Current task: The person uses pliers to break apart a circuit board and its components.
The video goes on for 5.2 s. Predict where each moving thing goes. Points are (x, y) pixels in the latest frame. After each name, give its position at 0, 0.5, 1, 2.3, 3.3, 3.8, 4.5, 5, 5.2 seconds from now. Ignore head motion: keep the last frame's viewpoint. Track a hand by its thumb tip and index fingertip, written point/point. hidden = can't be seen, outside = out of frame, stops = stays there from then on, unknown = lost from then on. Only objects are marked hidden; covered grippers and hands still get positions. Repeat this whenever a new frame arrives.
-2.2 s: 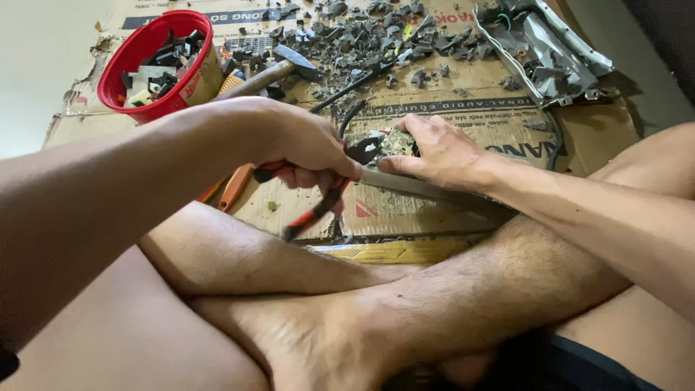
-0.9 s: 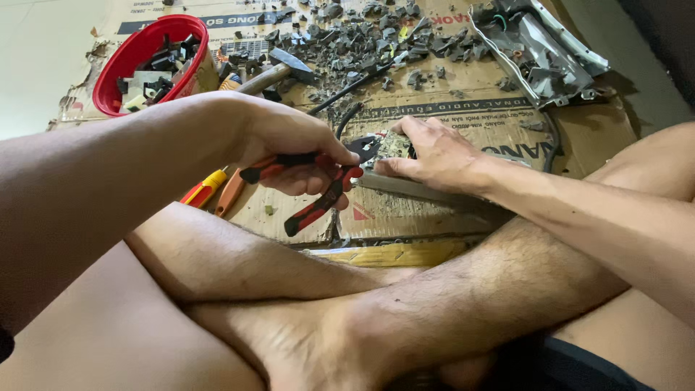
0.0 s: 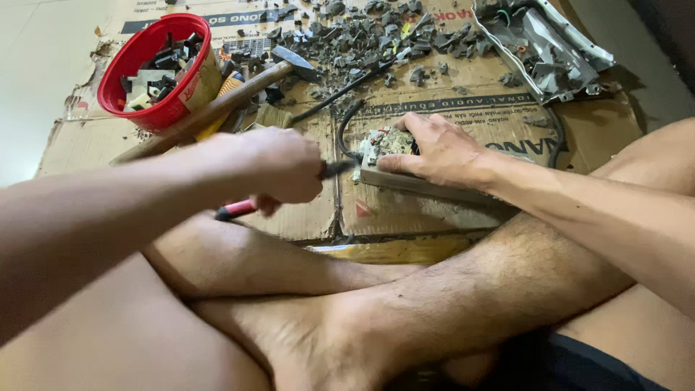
red and black pliers: (304, 179) (321, 190) (325, 193) (359, 193) (330, 144) (336, 142) (333, 170) (343, 188) (349, 193)
long beige circuit board: (400, 142) (399, 141) (405, 140) (457, 144) (443, 168) (443, 170) (440, 167) stops
left hand: (314, 189)/(291, 194) (356, 188)/(336, 231) (350, 184)/(354, 194) (379, 194)/(383, 190) (295, 164)/(322, 129) (311, 159)/(328, 133) (352, 176)/(346, 179) (375, 178)/(375, 190) (381, 179)/(383, 189)
right hand: (377, 161)/(399, 131) (383, 159)/(392, 129) (377, 167)/(407, 129) (389, 140)/(420, 109) (388, 164)/(405, 126) (383, 166)/(404, 129) (384, 160)/(402, 127) stops

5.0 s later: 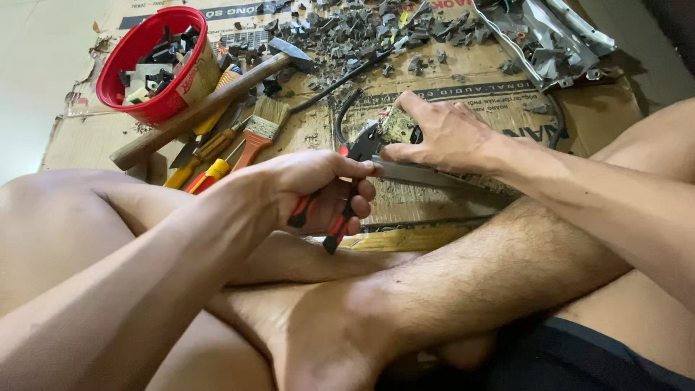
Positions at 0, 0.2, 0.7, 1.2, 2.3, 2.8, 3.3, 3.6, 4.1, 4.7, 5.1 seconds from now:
red and black pliers: (343, 179) (350, 184) (370, 171) (358, 180) (306, 133) (322, 137) (325, 161) (293, 152) (307, 133) (309, 135) hidden
long beige circuit board: (440, 152) (442, 154) (449, 154) (440, 167) (443, 151) (449, 153) (437, 149) (442, 152) (466, 151) stops
small circuit fragment with wires: hidden hidden hidden hidden (371, 99) (371, 99) (374, 109) (319, 97) (349, 84) (393, 95) (370, 129)
left hand: (375, 169)/(376, 181) (381, 169)/(384, 180) (392, 146)/(400, 150) (379, 152)/(390, 155) (304, 164)/(303, 159) (318, 155)/(320, 144) (348, 156)/(348, 165) (316, 140)/(317, 149) (323, 146)/(325, 143) (323, 155)/(313, 158) (363, 122)/(377, 122)
right hand: (383, 153)/(401, 114) (385, 153)/(400, 114) (393, 147)/(404, 116) (378, 123)/(406, 128) (412, 99)/(407, 116) (411, 107)/(402, 122) (417, 105)/(414, 119) (409, 111)/(418, 118) (404, 103)/(414, 100) (406, 99)/(406, 103) (383, 130)/(384, 129)

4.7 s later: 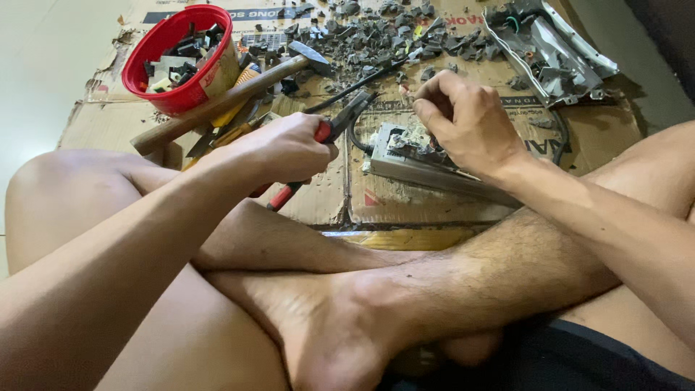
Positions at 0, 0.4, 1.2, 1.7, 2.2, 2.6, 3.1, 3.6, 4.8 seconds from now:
red and black pliers: (325, 133) hidden hidden hidden hidden hidden hidden hidden (350, 176)
small circuit fragment with wires: (409, 98) (388, 127) (382, 157) (376, 161) (381, 162) (383, 161) (378, 161) (379, 153) (386, 144)
left hand: (337, 152)/(326, 155) (380, 121)/(391, 124) (377, 150)/(378, 156) (377, 162)/(380, 169) (378, 149)/(382, 155) (381, 148)/(384, 154) (378, 143)/(382, 155) (368, 136)/(364, 139) (377, 153)/(382, 146)
right hand: (420, 103)/(420, 108) (398, 130)/(399, 130) (388, 158)/(389, 172) (395, 166)/(376, 162) (392, 166)/(388, 173) (392, 163)/(392, 170) (386, 163)/(380, 165) (389, 159)/(379, 164) (397, 148)/(389, 152)

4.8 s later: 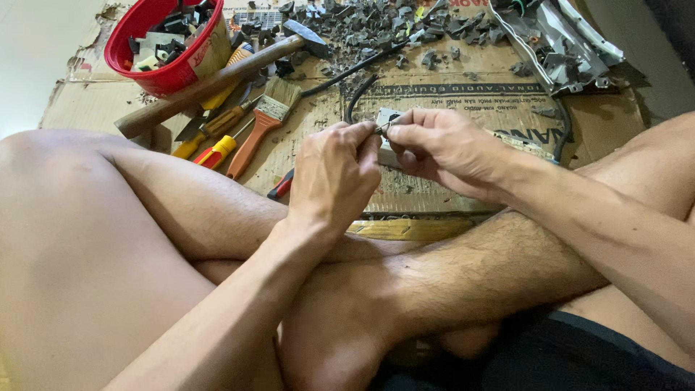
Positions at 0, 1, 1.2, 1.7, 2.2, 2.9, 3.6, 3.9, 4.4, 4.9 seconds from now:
small circuit fragment with wires: (382, 129) (363, 137) (362, 139) (365, 146) (368, 143) (360, 141) (369, 135) (368, 141) (367, 151) (368, 154)
left hand: (373, 139)/(378, 133) (351, 136)/(360, 128) (350, 143)/(357, 131) (357, 154)/(360, 131) (357, 127)/(361, 130) (362, 147)/(360, 136) (363, 143)/(364, 129) (364, 136)/(374, 146) (370, 148)/(371, 158) (371, 154)/(367, 155)
right hand: (394, 135)/(386, 138) (386, 143)/(367, 155) (386, 142)/(373, 146) (378, 141)/(372, 145) (375, 144)/(373, 148) (373, 142)/(382, 154) (379, 143)/(380, 156) (380, 142)/(382, 146) (367, 146)/(379, 164) (367, 152)/(379, 169)

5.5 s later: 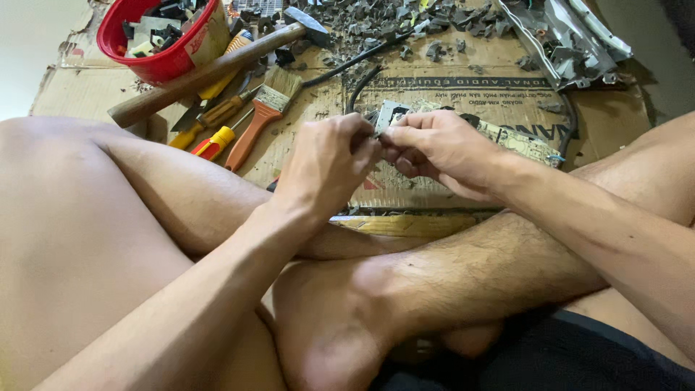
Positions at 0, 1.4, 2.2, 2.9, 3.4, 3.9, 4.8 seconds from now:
small circuit fragment with wires: (379, 137) (373, 139) (379, 158) (381, 154) (389, 150) (380, 151) (400, 134)
left hand: (378, 141)/(373, 140) (362, 143)/(360, 150) (370, 149)/(371, 163) (371, 149)/(373, 171) (381, 150)/(385, 161) (373, 156)/(368, 161) (366, 137)/(357, 137)
right hand: (385, 132)/(379, 145) (386, 139)/(386, 155) (383, 162)/(376, 185) (386, 149)/(383, 164) (391, 139)/(384, 155) (387, 150)/(394, 162) (402, 120)/(400, 129)

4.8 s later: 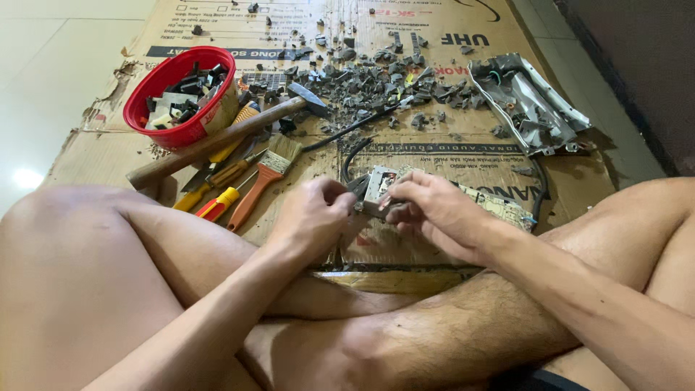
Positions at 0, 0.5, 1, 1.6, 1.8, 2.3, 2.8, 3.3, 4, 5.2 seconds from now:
red and black pliers: (354, 191) (333, 195) (322, 187) (324, 208) (324, 208) (324, 208) (324, 208) (332, 190) (347, 190) (360, 187)
small circuit fragment with wires: (387, 200) (403, 180) (393, 179) (392, 185) (392, 183) (400, 178) (395, 180) (392, 177) (402, 168) (409, 161)
orange-handled paintbrush: (266, 176) (266, 176) (266, 176) (296, 179) (299, 169) stops
red and yellow screwdriver: (221, 202) (221, 202) (221, 202) (221, 202) (213, 204) (265, 201) stops
amber-handled screwdriver: (228, 175) (228, 175) (228, 175) (228, 175) (228, 175) (242, 174) (257, 173) (253, 185) stops
left hand: (357, 201)/(349, 199) (345, 214)/(318, 208) (341, 204)/(300, 193) (300, 194)/(284, 181) (296, 184)/(279, 181) (271, 198)/(262, 196) (275, 178)/(262, 179) (336, 217)/(308, 199) (324, 213)/(331, 186) (357, 208)/(347, 222)
right hand: (388, 188)/(386, 195) (407, 162)/(396, 178) (398, 165)/(394, 180) (394, 180)/(390, 179) (397, 178)/(392, 178) (404, 170)/(392, 180) (397, 177)/(392, 184) (394, 173)/(392, 176) (405, 171)/(402, 176) (413, 167)/(408, 180)

